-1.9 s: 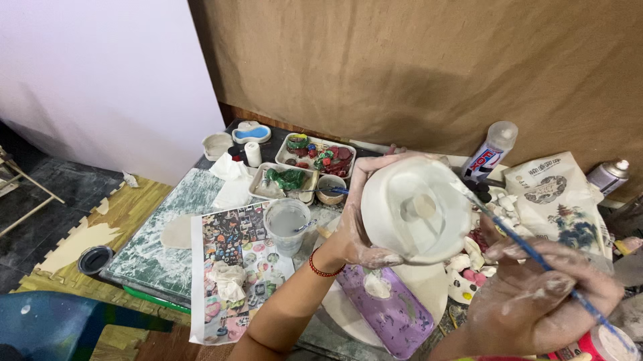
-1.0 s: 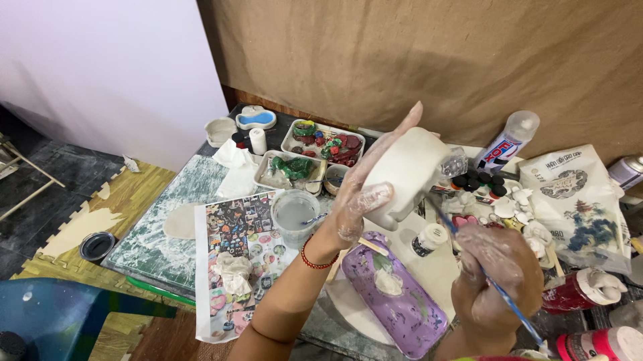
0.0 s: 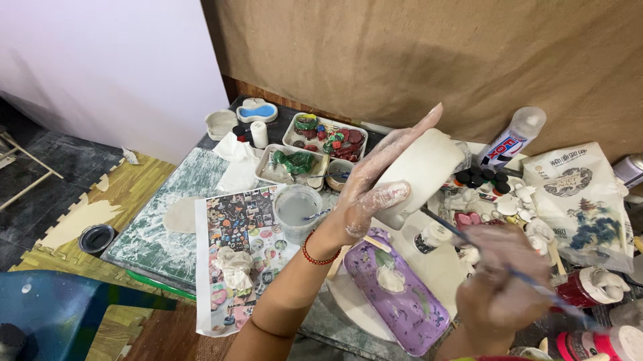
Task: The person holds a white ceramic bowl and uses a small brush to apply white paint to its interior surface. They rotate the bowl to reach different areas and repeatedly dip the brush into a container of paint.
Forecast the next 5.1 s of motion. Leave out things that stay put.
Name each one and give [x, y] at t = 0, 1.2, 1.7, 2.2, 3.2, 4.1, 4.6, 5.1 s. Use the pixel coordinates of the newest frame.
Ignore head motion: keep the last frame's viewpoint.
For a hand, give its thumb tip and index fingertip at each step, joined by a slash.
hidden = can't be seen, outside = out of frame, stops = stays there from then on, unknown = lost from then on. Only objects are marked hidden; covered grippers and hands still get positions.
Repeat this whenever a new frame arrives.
blue-handled paintbrush: [507, 268] [505, 268] [498, 269] [493, 266] [511, 260] [515, 260] [507, 270] [516, 271]
left hand: [401, 191]/[427, 135] [399, 190]/[424, 127] [398, 188]/[425, 128] [398, 187]/[429, 133] [387, 173]/[434, 139] [400, 189]/[443, 129] [409, 193]/[437, 136] [416, 194]/[435, 134]
right hand: [494, 257]/[496, 246] [493, 246]/[506, 253] [486, 247]/[496, 248] [478, 238]/[480, 242] [504, 244]/[490, 261] [516, 250]/[515, 245] [491, 242]/[487, 241] [495, 248]/[485, 242]

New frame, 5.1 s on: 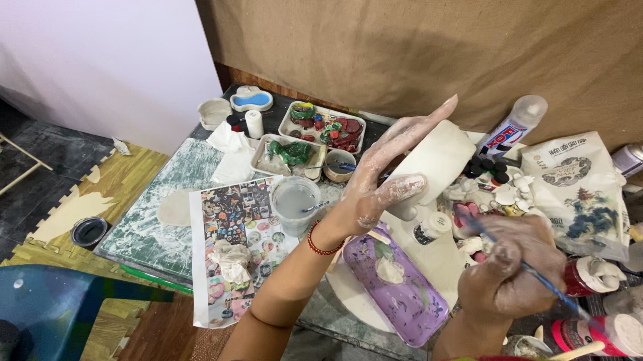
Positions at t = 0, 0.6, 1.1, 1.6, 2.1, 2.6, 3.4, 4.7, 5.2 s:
white ceramic bowl: [430, 168] [430, 167] [425, 166] [416, 161] [413, 165] [408, 160] stops
blue-handled paintbrush: [522, 264] [518, 267] [524, 259] [519, 270] [548, 235] [488, 292] [500, 295] [463, 284] [475, 280]
left hand: [421, 186]/[439, 124] [420, 187]/[440, 119] [409, 181]/[437, 116] [386, 160]/[434, 114] [374, 142]/[446, 112] [362, 129]/[441, 107] [360, 124]/[444, 108] [363, 130]/[443, 109] [357, 127]/[439, 111]
right hand: [501, 241]/[490, 234] [505, 245]/[489, 249] [521, 245]/[509, 238] [546, 275]/[528, 256] [571, 234]/[552, 234] [507, 293]/[505, 273] [537, 318]/[532, 289] [490, 310]/[496, 295] [492, 303]/[498, 293]

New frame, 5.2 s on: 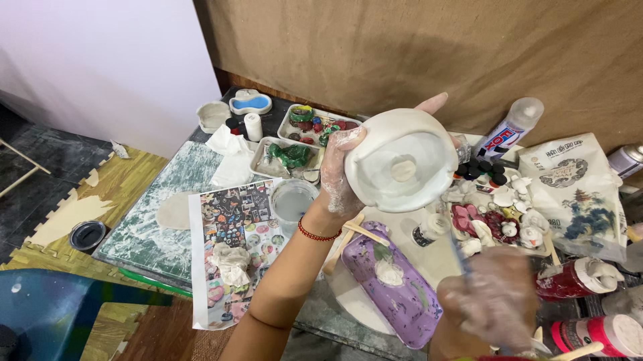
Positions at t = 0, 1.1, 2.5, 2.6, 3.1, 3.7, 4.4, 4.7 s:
blue-handled paintbrush: [470, 279] [538, 266] [508, 274] [534, 270] [538, 277] [467, 287] [488, 279] [463, 284]
left hand: [353, 128]/[434, 112] [356, 130]/[438, 109] [354, 118]/[440, 105] [356, 118]/[439, 105] stops
right hand: [487, 301]/[493, 291] [552, 270]/[549, 258] [516, 268]/[513, 256] [551, 268]/[543, 258] [542, 273]/[533, 262] [464, 283]/[469, 275] [464, 273]/[473, 277] [446, 289]/[457, 271]

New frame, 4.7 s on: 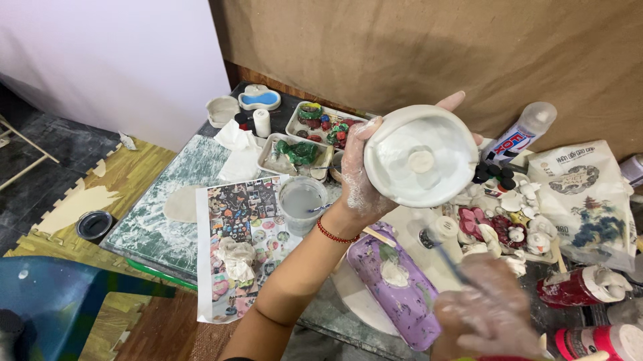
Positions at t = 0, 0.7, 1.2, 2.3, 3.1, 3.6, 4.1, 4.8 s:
white ceramic bowl: [420, 156] [422, 156] [422, 154] [432, 150] [444, 176] [445, 174] [437, 182] [438, 201]
blue-handled paintbrush: [472, 288] [533, 291] [560, 279] [519, 313] [452, 309] [470, 309] [554, 328] [467, 296]
left hand: [374, 113]/[456, 107] [376, 112]/[456, 107] [374, 122]/[448, 101] [400, 118]/[437, 121] [419, 146]/[451, 154] [419, 143]/[452, 151] [390, 153]/[461, 140] [392, 213]/[465, 172]
right hand: [455, 293]/[466, 275] [531, 295]/[557, 295] [578, 287]/[583, 278] [515, 304]/[524, 311] [452, 303]/[451, 300] [475, 308]/[470, 312] [623, 355]/[583, 335] [479, 326]/[491, 302]

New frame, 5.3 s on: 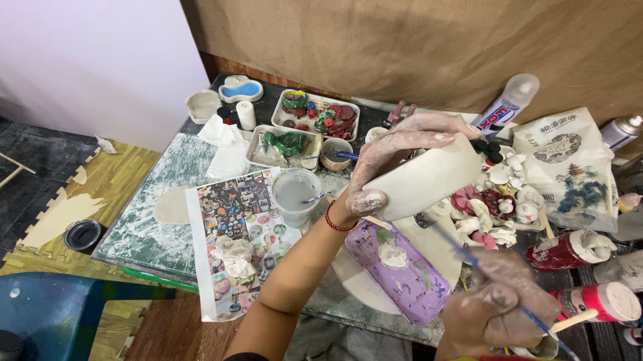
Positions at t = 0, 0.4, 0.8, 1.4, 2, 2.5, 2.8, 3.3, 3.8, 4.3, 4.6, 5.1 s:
white ceramic bowl: [424, 178] [426, 179] [425, 178] [418, 164] [419, 164] [420, 157] [421, 157] [419, 150] [421, 151] [428, 156] [432, 158] [437, 164]
blue-handled paintbrush: [492, 281] [495, 269] [491, 265] [471, 270] [467, 271] [457, 268] [476, 253] [483, 271] [454, 256] [492, 246] [477, 255] [477, 259]
left hand: [379, 197]/[451, 146] [383, 198]/[452, 149] [382, 195]/[449, 148] [361, 177]/[432, 126] [353, 169]/[433, 116] [361, 164]/[425, 111] [362, 162]/[426, 108] [362, 152]/[421, 97] [363, 152]/[423, 97] [370, 153]/[431, 103] [375, 156]/[436, 107] [380, 165]/[438, 118]
right hand: [500, 279]/[488, 260] [495, 269]/[472, 265] [487, 254]/[472, 242] [471, 262]/[463, 255] [480, 268]/[461, 257] [468, 269]/[462, 265] [484, 266]/[479, 258] [485, 266]/[464, 269] [475, 265]/[474, 262] [509, 255]/[503, 246] [495, 260]/[504, 259] [489, 261]/[477, 254]

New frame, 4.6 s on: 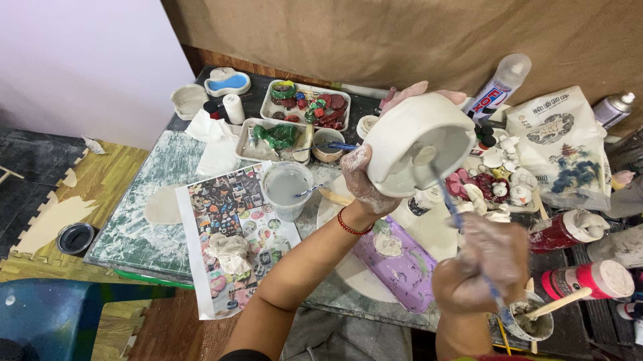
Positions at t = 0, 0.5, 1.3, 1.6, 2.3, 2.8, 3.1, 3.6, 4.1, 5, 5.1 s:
white ceramic bowl: [420, 144] [425, 150] [438, 172] [435, 170] [437, 173] [444, 179] [441, 180] [440, 184] [438, 184] [442, 188] [441, 189]
blue-handled paintbrush: [468, 241] [468, 245] [488, 265] [512, 253] [528, 262] [503, 269] [508, 270] [523, 268] [528, 266] [498, 294] [504, 293]
left hand: [361, 145]/[423, 91] [367, 154]/[426, 102] [387, 188]/[456, 140] [384, 184]/[451, 135] [390, 191]/[462, 141] [408, 201]/[469, 149] [406, 202]/[468, 147] [395, 207]/[465, 160] [393, 206]/[467, 158] [401, 212]/[474, 161] [402, 213]/[474, 160]
right hand: [486, 245]/[496, 243] [480, 247]/[469, 239] [501, 258]/[537, 240] [516, 256]/[499, 242] [538, 260]/[516, 247] [497, 256]/[493, 244] [510, 264]/[495, 250] [533, 267]/[521, 255] [545, 271]/[529, 266] [491, 280]/[490, 259] [498, 282]/[499, 266]

